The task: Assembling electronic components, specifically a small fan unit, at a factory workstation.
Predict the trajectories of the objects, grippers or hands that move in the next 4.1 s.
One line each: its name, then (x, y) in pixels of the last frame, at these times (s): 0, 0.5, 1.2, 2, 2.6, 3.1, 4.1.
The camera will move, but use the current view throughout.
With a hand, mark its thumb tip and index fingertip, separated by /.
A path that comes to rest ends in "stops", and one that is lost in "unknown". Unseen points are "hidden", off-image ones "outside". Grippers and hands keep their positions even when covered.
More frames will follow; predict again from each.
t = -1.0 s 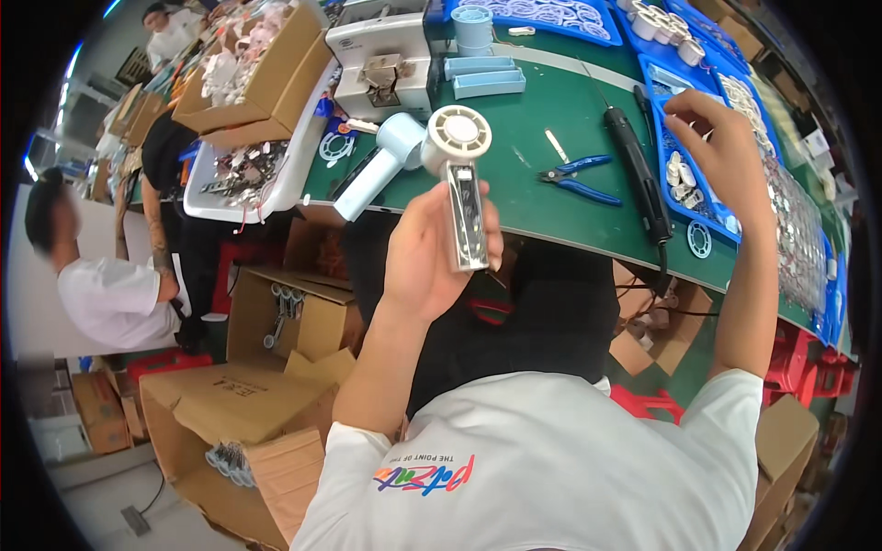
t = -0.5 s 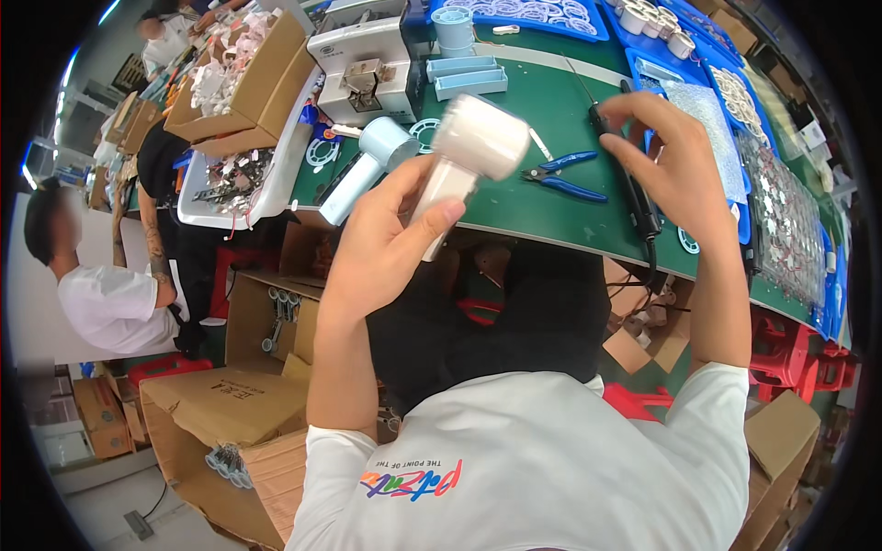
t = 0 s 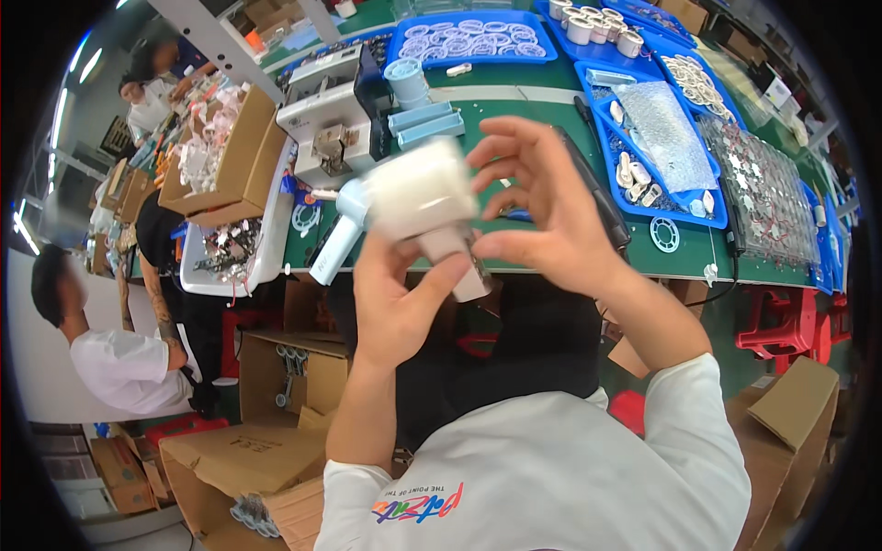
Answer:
white handheld fan: (433, 215) (403, 264) (320, 282) (452, 224) (476, 224) stops
clear plastic handle cover: (456, 264) (465, 265) (514, 256) (543, 44) outside (504, 9) (496, 3)
left hand: (468, 271)/(440, 205) (414, 304)/(354, 211) (324, 316)/(267, 243) (460, 258)/(417, 197) (485, 253)/(453, 202) (484, 248)/(452, 200) (484, 243)/(451, 197)
right hand: (476, 255)/(473, 152) (476, 294)/(475, 257) (538, 291)/(531, 256) (575, 64)/(574, 51) (542, 2)/outside (533, 11)/(535, 7) outside

